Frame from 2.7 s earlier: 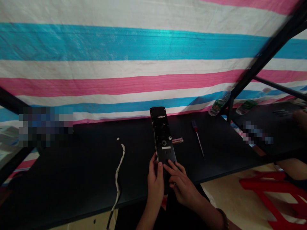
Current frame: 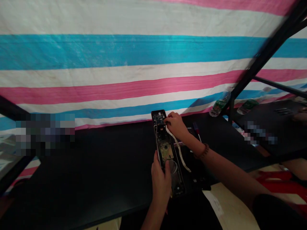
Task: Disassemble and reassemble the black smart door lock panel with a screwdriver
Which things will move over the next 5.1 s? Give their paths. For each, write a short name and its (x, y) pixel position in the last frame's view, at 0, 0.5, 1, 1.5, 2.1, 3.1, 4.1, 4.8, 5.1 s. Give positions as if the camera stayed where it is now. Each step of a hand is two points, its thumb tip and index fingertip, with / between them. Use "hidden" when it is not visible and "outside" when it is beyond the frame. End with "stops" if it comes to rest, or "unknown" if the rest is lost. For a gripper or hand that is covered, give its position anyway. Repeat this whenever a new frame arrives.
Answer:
white connector cable: (179, 147) (176, 151) (176, 150) (176, 151) (177, 149) (177, 152) stops
left hand: (166, 161)/(157, 152) (165, 162)/(158, 153) (164, 164)/(158, 154) (164, 164)/(158, 154) (164, 165)/(158, 155) (164, 164)/(157, 154) (168, 168)/(162, 155) (181, 172)/(180, 165) (176, 170)/(179, 162)
right hand: (167, 122)/(163, 123) (167, 126)/(164, 126) (168, 125)/(163, 125) (167, 125)/(164, 125) (168, 126)/(165, 127) (167, 126)/(164, 126) (179, 137)/(177, 131) (200, 179)/(195, 168) (206, 177)/(200, 169)

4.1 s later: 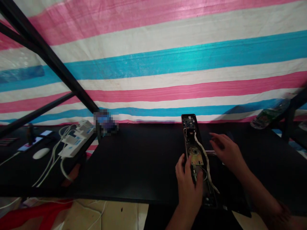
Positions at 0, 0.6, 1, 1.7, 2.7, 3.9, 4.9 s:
black lock back plate: (229, 174) (229, 174) (236, 167) (237, 169) hidden hidden hidden
white connector cable: (206, 157) (207, 157) (208, 158) (211, 157) (212, 156) (194, 170) (201, 160)
left hand: (198, 171)/(191, 157) (211, 180)/(210, 172) (206, 176)/(210, 168) (223, 176)/(214, 159) (240, 208)/(228, 191) (179, 140)/(185, 144) (198, 159)/(205, 157)
right hand: (211, 142)/(208, 136) (233, 196)/(227, 182) (243, 195)/(234, 184) (242, 196)/(241, 181) unknown

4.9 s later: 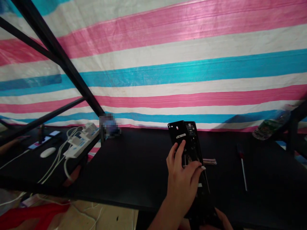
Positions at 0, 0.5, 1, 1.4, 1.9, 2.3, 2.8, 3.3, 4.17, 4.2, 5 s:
white connector cable: (198, 167) (200, 173) (199, 174) (196, 175) (196, 175) (196, 175) (196, 175) (196, 175) (206, 178) stops
left hand: (195, 166)/(201, 165) (216, 213)/(220, 203) outside/(215, 218) (193, 173)/(182, 158) (191, 168)/(184, 155) (188, 165)/(189, 155) (189, 164)/(183, 153) (189, 157)/(188, 155) (189, 159)/(186, 154) (188, 158)/(186, 153) (188, 141)/(182, 129)

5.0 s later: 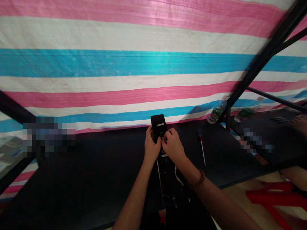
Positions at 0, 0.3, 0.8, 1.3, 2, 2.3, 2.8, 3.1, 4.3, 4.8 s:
white connector cable: (176, 167) (167, 144) (166, 139) (164, 140) (176, 161) stops
left hand: (158, 137)/(152, 126) (160, 137)/(160, 126) (160, 136)/(160, 128) (160, 137)/(158, 127) (157, 138)/(157, 137) (161, 156)/(160, 151) (162, 162)/(160, 155) (162, 163)/(159, 155) (169, 202)/(176, 198) (169, 203)/(175, 197)
right hand: (164, 138)/(163, 140) (166, 141)/(164, 142) (167, 141)/(164, 141) (164, 142)/(162, 144) (164, 134)/(163, 135) (167, 142)/(165, 145) (177, 142)/(176, 139) (197, 141)/(203, 141) (199, 144)/(202, 143) (199, 145)/(201, 143)

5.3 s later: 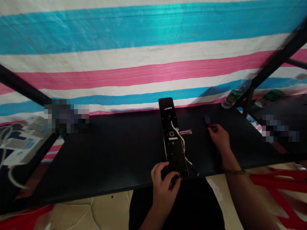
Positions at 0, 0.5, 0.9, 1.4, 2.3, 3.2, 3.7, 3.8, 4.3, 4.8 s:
left hand: (173, 175)/(177, 174) (174, 175)/(178, 172) (175, 169)/(179, 167) (175, 169)/(181, 167) (176, 172)/(181, 171) (176, 175)/(181, 171) (173, 174)/(176, 170) (174, 176)/(177, 168) (176, 178)/(177, 159) (177, 178)/(177, 157)
right hand: (208, 128)/(210, 127) (208, 128)/(210, 127) (208, 128)/(210, 127) (209, 128)/(210, 127) (208, 129)/(210, 129) (199, 144)/(199, 139) (178, 175)/(177, 171) (179, 176)/(177, 172) (179, 175)/(173, 172) (178, 171)/(175, 172)

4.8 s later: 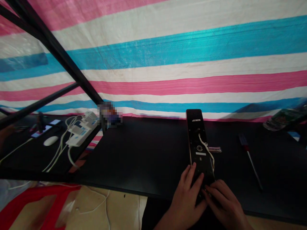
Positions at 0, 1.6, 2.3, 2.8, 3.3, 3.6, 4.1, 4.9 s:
red and blue handled screwdriver: (249, 156) (249, 156) (250, 154) (283, 161) (287, 169) (280, 172) (249, 200) (227, 207)
left hand: (202, 200)/(205, 175) (206, 205)/(203, 175) (201, 202)/(211, 194) (161, 150)/(162, 145) (161, 150)/(163, 151) (161, 149)/(162, 151) (178, 163)/(177, 159) (173, 163)/(173, 162)
right hand: (206, 192)/(202, 192) (240, 174)/(239, 169) (250, 159)/(251, 160) (275, 160)/(270, 165) (270, 170)/(269, 173) (260, 173)/(259, 173) (225, 190)/(219, 184) (207, 196)/(202, 194)

